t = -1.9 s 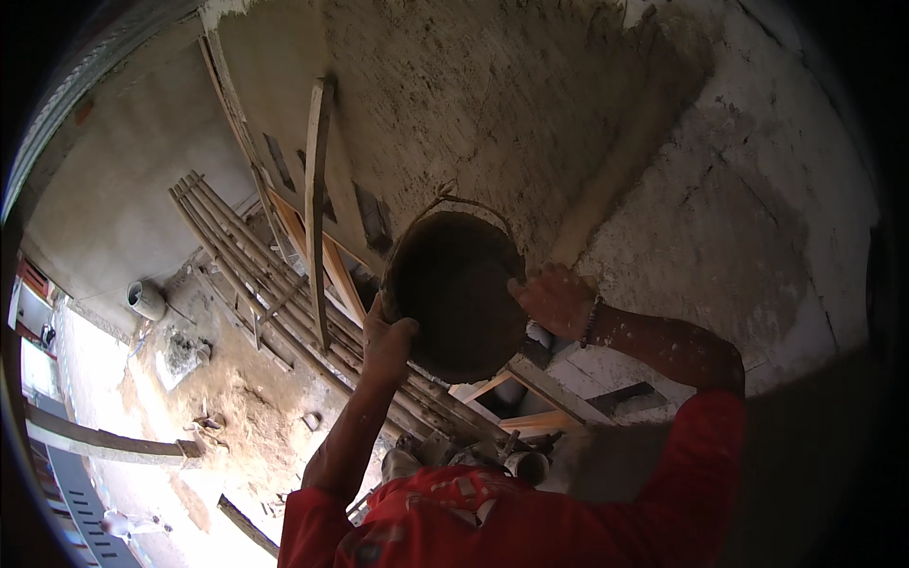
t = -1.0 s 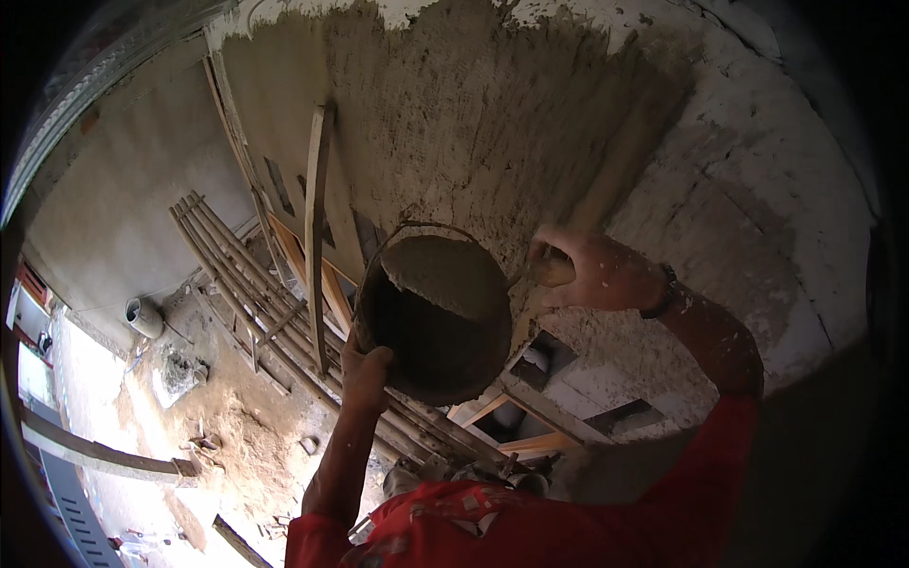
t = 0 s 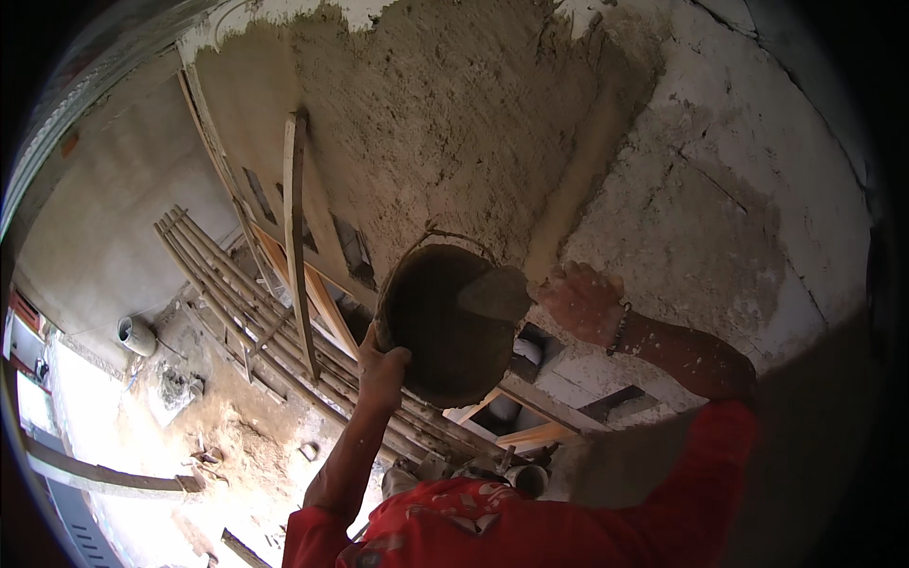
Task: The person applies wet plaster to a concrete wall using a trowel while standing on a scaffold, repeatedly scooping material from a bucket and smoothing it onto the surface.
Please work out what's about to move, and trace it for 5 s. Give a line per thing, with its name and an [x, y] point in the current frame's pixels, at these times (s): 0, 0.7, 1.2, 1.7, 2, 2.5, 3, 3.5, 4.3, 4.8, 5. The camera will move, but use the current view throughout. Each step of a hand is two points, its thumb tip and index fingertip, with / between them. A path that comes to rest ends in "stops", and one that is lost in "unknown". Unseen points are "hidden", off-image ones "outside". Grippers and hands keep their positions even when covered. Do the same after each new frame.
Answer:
round plaster bucket with wire handle: [445, 325] [481, 322] [431, 323] [418, 344] [435, 367] [453, 372] [426, 353] [350, 328] [298, 317] [340, 295] [342, 297]
metal trowel with wooden handle: [507, 294] [501, 330] [527, 227] [608, 109] [486, 358] [461, 352] [439, 346] [360, 313] [345, 196] [338, 238] [336, 254]
left hand: [406, 353]/[402, 313] [433, 346]/[431, 310] [386, 359]/[379, 316] [386, 377]/[374, 340] [414, 391]/[403, 361] [435, 395]/[424, 370] [403, 384]/[387, 352] [330, 360]/[315, 337] [287, 350]/[274, 328] [329, 317]/[324, 301] [329, 320]/[323, 303]
right hand: [557, 305]/[543, 289] [549, 348]/[545, 325] [621, 231]/[605, 193] [652, 128]/[656, 103] [533, 352]/[519, 337] [505, 392]/[502, 385] [490, 359]/[482, 338] [411, 311]/[399, 281] [378, 203]/[391, 180] [402, 307]/[396, 301] [395, 328]/[390, 324]

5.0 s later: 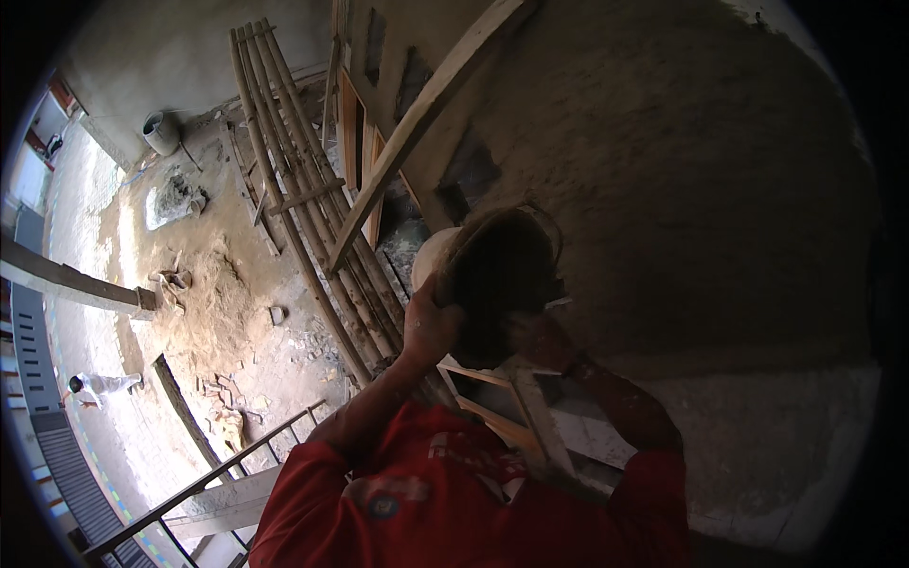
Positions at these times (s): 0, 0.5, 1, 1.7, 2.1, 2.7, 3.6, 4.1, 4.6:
round plaster bucket with wire handle: [489, 285] [435, 257] [360, 270] [441, 262] [449, 253] [379, 237] [504, 228] [509, 202] [428, 180]
metal trowel with wooden handle: [513, 224] [468, 257] [442, 216] hidden hidden [422, 223] [478, 222] [505, 223] [496, 125]
left hand: [455, 310]/[452, 273] [401, 290]/[394, 253] [340, 301]/[330, 277] [414, 285]/[410, 257] [416, 277]/[414, 241] [347, 269]/[338, 232] [464, 250]/[464, 211] [457, 225]/[456, 174] [372, 217]/[367, 172]
right hand: [514, 342]/[508, 332] [508, 297]/[513, 274] [486, 228]/[487, 219] [509, 284]/[501, 267] [483, 304]/[477, 282] [503, 257]/[498, 225] [558, 266]/[556, 255] [548, 268]/[552, 243] [619, 196]/[607, 139]

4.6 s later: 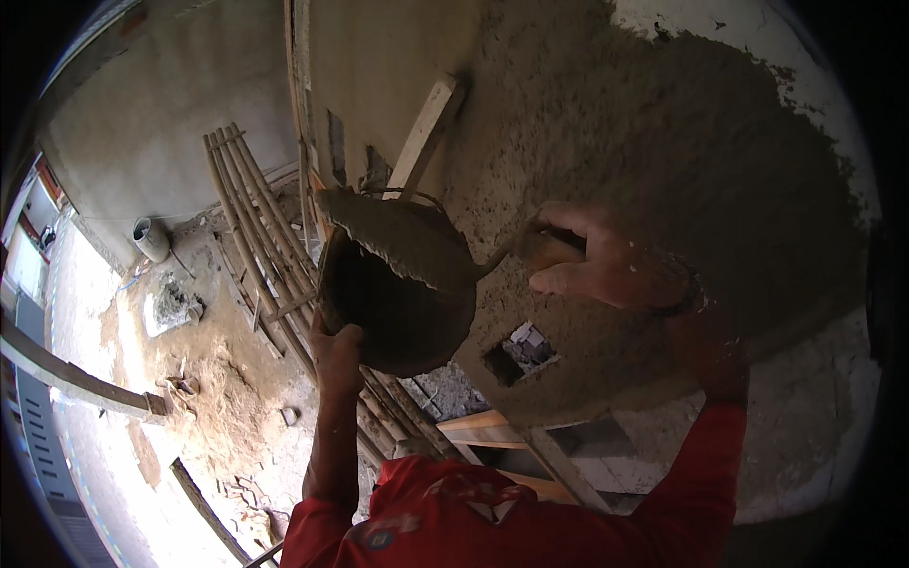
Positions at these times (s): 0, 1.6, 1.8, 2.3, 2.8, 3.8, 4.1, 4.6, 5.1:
round plaster bucket with wire handle: [398, 291] [443, 329] [460, 323] [477, 331] [486, 335] [476, 314] [443, 307] [384, 328] [458, 329]
metal trowel with wooden handle: [430, 250] hidden hidden hidden hidden [494, 315] [496, 291] [665, 58] [539, 325]
left hand: [357, 331]/[346, 292] [402, 363]/[391, 321] [421, 355]/[416, 319] [441, 366]/[435, 327] [446, 367]/[442, 328] [427, 348]/[419, 310] [397, 348]/[387, 307] [345, 378]/[328, 339] [418, 363]/[409, 322]
right hand: [539, 282]/[526, 231] [494, 354]/[476, 327] [497, 364]/[480, 342] [514, 381]/[507, 366] [549, 327]/[544, 310] [542, 356]/[538, 333] [581, 320]/[587, 277] [716, 105]/[719, 87] [602, 327]/[596, 295]

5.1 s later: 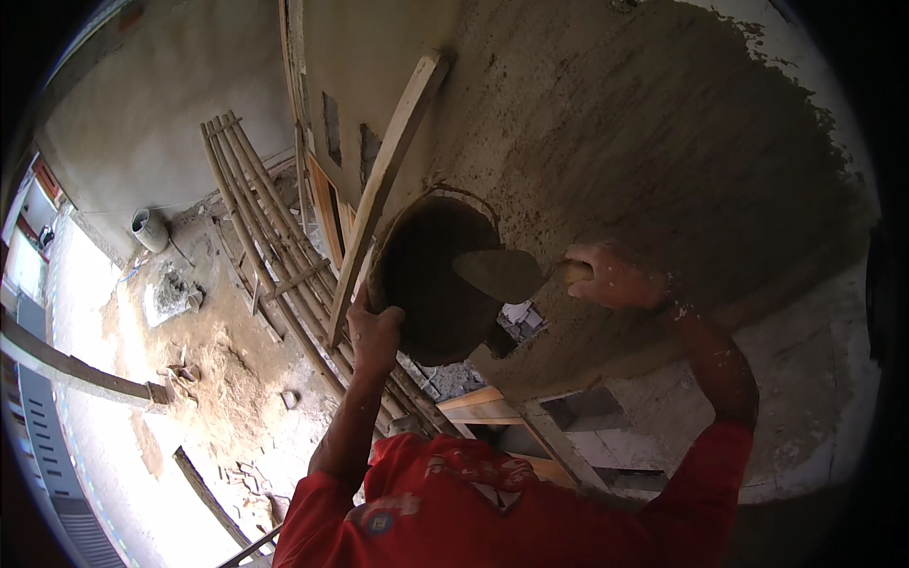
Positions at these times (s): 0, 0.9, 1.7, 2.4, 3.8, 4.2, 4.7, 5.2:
round plaster bucket with wire handle: [435, 278] [455, 265] [344, 280] [426, 304] [437, 258] [362, 254] [327, 273] [387, 242]
metal trowel with wooden handle: [514, 274] [463, 285] [438, 23] [519, 285] [450, 259] [400, 205] [530, 15] [452, 220]
left hand: [396, 311]/[388, 273] [405, 290]/[397, 250] [307, 334]/[288, 293] [388, 341]/[375, 300] [388, 292]/[379, 253] [325, 298]/[311, 263] [298, 324]/[283, 291] [354, 282]/[345, 247]
right hand: [577, 275]/[571, 245] [513, 311]/[513, 283] [601, 91]/[568, 57] [589, 293]/[581, 253] [499, 288]/[504, 265] [485, 225]/[484, 176] [573, 42]/[580, 33] [509, 226]/[498, 207]

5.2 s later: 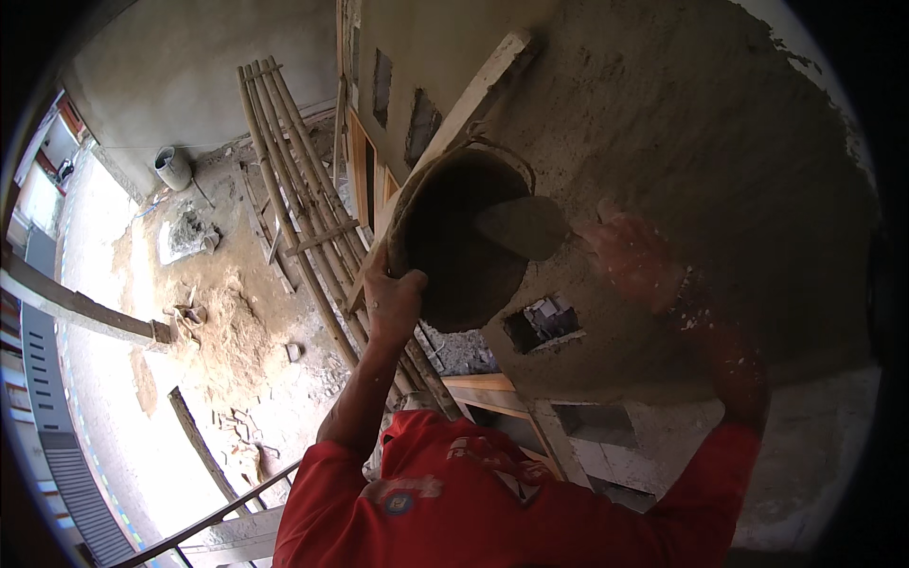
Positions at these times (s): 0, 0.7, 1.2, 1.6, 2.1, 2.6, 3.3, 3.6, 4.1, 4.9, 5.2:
round plaster bucket with wire handle: [460, 237] [497, 222] [460, 211] [397, 220] [458, 220] [519, 219] [469, 187] [405, 181] [393, 205] [471, 204] [478, 200]
metal trowel with wooden handle: [535, 227] [488, 242] [520, 183] [564, 22] [569, 204] [536, 197] [496, 190] [463, 125] outside [505, 241] hidden
left hand: [416, 275]/[409, 233] [442, 262]/[434, 217] [386, 260]/[373, 215] [358, 274]/[340, 231] [415, 260]/[402, 215] [468, 251]/[462, 210] [414, 234]/[404, 189] [360, 237]/[344, 200] [352, 262]/[336, 223] [428, 257]/[411, 224] [431, 253]/[419, 214]
right hand: [595, 248]/[587, 225] [532, 284]/[533, 257] [576, 230]/[576, 181] [646, 60]/[640, 55] [642, 222]/[631, 196] [575, 256]/[567, 241] [543, 239]/[546, 212] [556, 176]/[556, 130] [700, 11]/[705, 13] [541, 272]/[536, 278] [496, 253]/[494, 236]

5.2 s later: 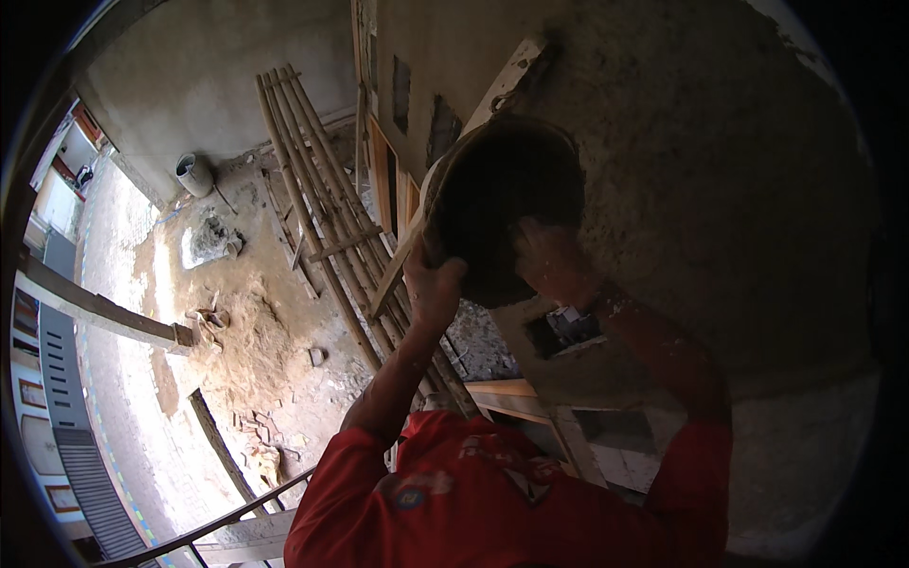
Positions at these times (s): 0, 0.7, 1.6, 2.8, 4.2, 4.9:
round plaster bucket with wire handle: [503, 210] [514, 229] [518, 213] [495, 229] [483, 346] [448, 352]
metal trowel with wooden handle: hidden hidden hidden [649, 185] [537, 378] [458, 331]
left hand: [456, 262]/[444, 224] [456, 264]/[450, 226] [471, 247]/[461, 208] [442, 278]/[429, 230] [448, 384]/[437, 356] [426, 380]/[418, 365]
right hand: [520, 263]/[518, 245] [561, 287]/[555, 254] [560, 256]/[553, 234] [737, 275]/[743, 198] [573, 405]/[563, 379] [517, 325]/[512, 293]

